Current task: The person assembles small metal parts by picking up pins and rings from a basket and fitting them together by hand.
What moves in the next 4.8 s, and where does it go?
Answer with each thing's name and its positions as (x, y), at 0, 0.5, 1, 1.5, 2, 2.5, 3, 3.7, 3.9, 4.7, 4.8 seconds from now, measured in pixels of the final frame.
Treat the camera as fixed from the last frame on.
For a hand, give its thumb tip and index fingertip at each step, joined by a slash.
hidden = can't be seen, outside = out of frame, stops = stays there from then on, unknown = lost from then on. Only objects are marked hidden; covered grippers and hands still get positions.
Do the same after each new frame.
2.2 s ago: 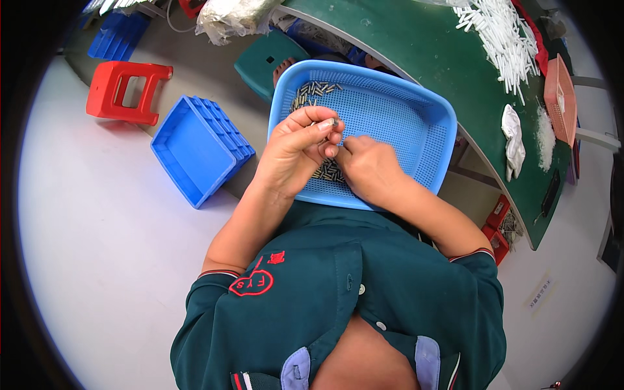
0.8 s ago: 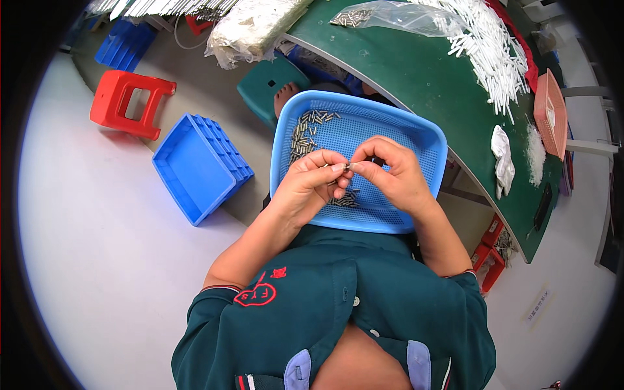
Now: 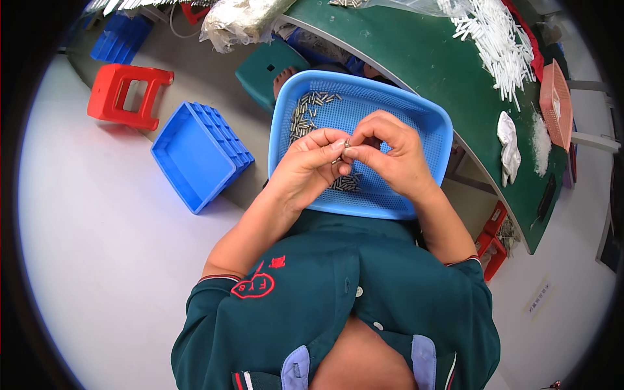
small metal ring: (346, 143) (340, 139) (346, 148) (348, 149) (350, 149) (347, 146) (345, 149) (350, 148) (350, 152) (333, 127) (330, 127)
left hand: (339, 139)/(348, 139) (330, 137)/(335, 133) (337, 144)/(346, 138) (340, 144)/(347, 141) (343, 143)/(350, 144) (339, 144)/(343, 136) (337, 143)/(349, 141) (341, 145)/(348, 146) (342, 146)/(347, 147) (324, 128)/(334, 121) (321, 127)/(330, 118)
right hand: (353, 151)/(356, 143) (357, 163)/(360, 161) (366, 145)/(365, 141) (358, 152)/(359, 147) (357, 155)/(361, 148) (368, 174)/(367, 171) (363, 169)/(364, 169) (362, 154)/(362, 149) (360, 156)/(361, 150) (356, 137)/(355, 126) (349, 148)/(347, 140)

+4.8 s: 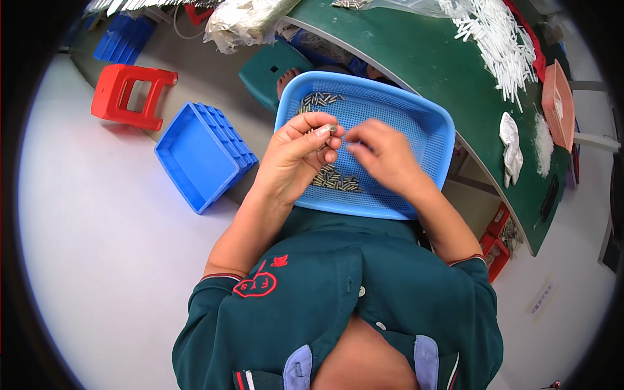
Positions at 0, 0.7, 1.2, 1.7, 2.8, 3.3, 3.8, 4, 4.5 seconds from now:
small metal ring: (332, 128) (337, 138) (350, 151) (353, 152) (336, 133) (344, 147) (347, 149) (344, 145) (332, 130)
handful of metal pins: (322, 149) (326, 156) (336, 168) (338, 170) (325, 149) (333, 161) hidden hidden hidden
small metal pin: hidden (349, 156) (360, 149) (355, 152) hidden hidden hidden hidden hidden
small metal pin: hidden hidden hidden hidden hidden (357, 137) (349, 149) (345, 147) (335, 132)
left hand: (323, 128)/(332, 118) (329, 138)/(334, 130) (343, 148)/(348, 145) (346, 149)/(351, 148) (325, 130)/(333, 125) (336, 143)/(343, 140) (339, 144)/(345, 143) (338, 141)/(344, 142) (323, 127)/(331, 124)
right hand: (352, 149)/(349, 140) (357, 158)/(358, 156) (367, 148)/(364, 143) (359, 150)/(360, 149) (352, 157)/(349, 154) (363, 139)/(361, 137) (354, 148)/(355, 146) (350, 149)/(352, 144) (347, 137)/(348, 128)

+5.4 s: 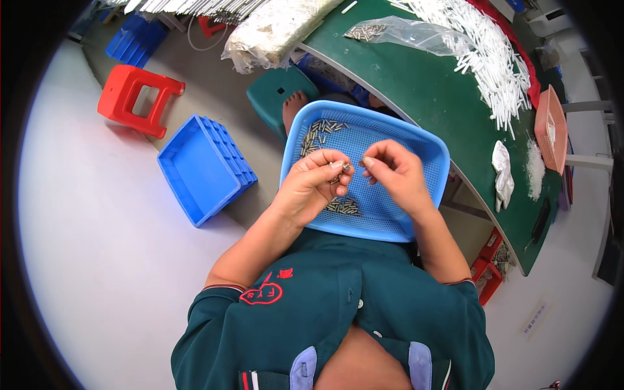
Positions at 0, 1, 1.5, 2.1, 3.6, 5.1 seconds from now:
handful of metal pins: (334, 180) hidden hidden (334, 177) (342, 191) hidden
left hand: (337, 162)/(344, 159) (346, 165)/(352, 164) (337, 164)/(342, 157) (336, 161)/(341, 156) (348, 163)/(354, 168) (345, 168)/(350, 165)
right hand: (365, 163)/(363, 161) (360, 175)/(364, 168) (365, 191)/(366, 184) (354, 198)/(354, 195) (361, 176)/(366, 168) (366, 175)/(367, 170)

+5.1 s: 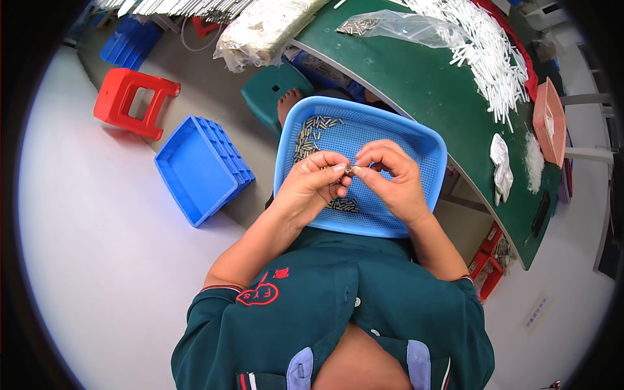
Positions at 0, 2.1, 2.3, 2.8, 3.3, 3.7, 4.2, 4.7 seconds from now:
small metal ring: (348, 169) (338, 158) (338, 161) (348, 169) (347, 165) (341, 160) stops
handful of metal pins: hidden (327, 173) (329, 175) (334, 185) (333, 180) (331, 176) stops
left hand: (340, 166)/(345, 162) (328, 156)/(337, 150) (331, 161)/(339, 153) (341, 166)/(347, 163) (340, 161)/(349, 166) (333, 158)/(343, 151) (328, 159)/(336, 151) (330, 161)/(338, 154)
right hand: (361, 172)/(362, 167) (339, 194)/(340, 190) (346, 187)/(346, 184) (358, 169)/(356, 165) (356, 175)/(357, 165) (359, 170)/(358, 159) (339, 195)/(338, 191) (351, 188)/(351, 187)

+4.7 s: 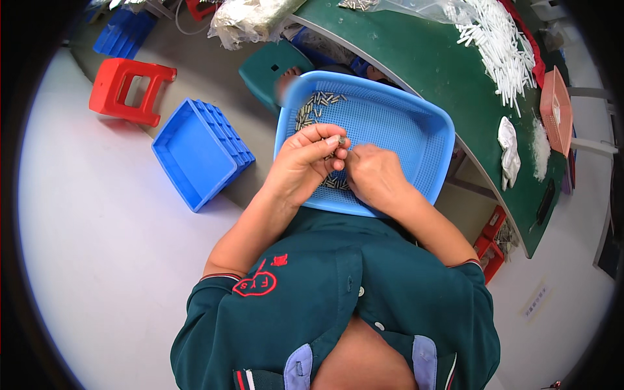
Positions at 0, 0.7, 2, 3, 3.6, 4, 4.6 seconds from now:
small metal ring: (342, 140) hidden (351, 149) (354, 147) (354, 139) (350, 129) hidden
handful of metal pins: (331, 157) hidden hidden hidden (346, 154) (339, 151) (399, 113)
right hand: (354, 168)/(354, 166) (352, 164)/(352, 163) (356, 154)/(359, 145) (361, 153)/(365, 146) (375, 140)/(374, 130) (377, 134)/(376, 127) (462, 47)/(463, 33)

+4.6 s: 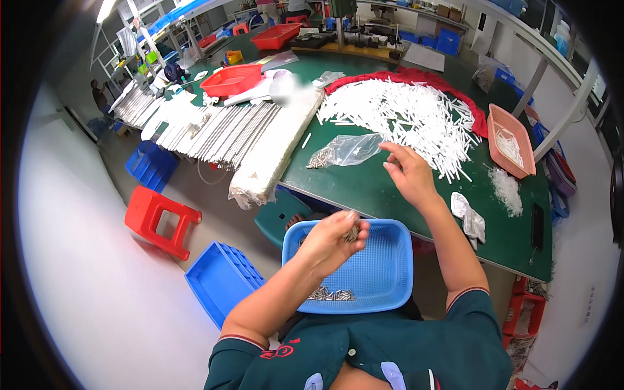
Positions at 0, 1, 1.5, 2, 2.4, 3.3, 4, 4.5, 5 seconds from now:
small metal ring: hidden hidden hidden hidden (290, 253) (281, 262) (330, 263) (334, 266) (337, 267)
clear plastic bag of metal pins: (345, 150) (332, 142) (330, 145) (335, 142) (345, 151) stops
left hand: (352, 212)/(357, 218) (341, 91)/(341, 93) (341, 93)/(341, 95) (312, 193)/(316, 197) (285, 252)/(290, 252) (272, 259)/(278, 260) (323, 262)/(326, 263) (328, 264)/(331, 265) (331, 266)/(333, 267)
right hand: (389, 163)/(385, 152) (355, 133)/(354, 129) (355, 134)/(354, 130) (364, 130)/(361, 118) (344, 242)/(340, 236) (304, 285)/(304, 277) (347, 267)/(343, 261) (340, 271)/(341, 266) (339, 273)/(342, 270)

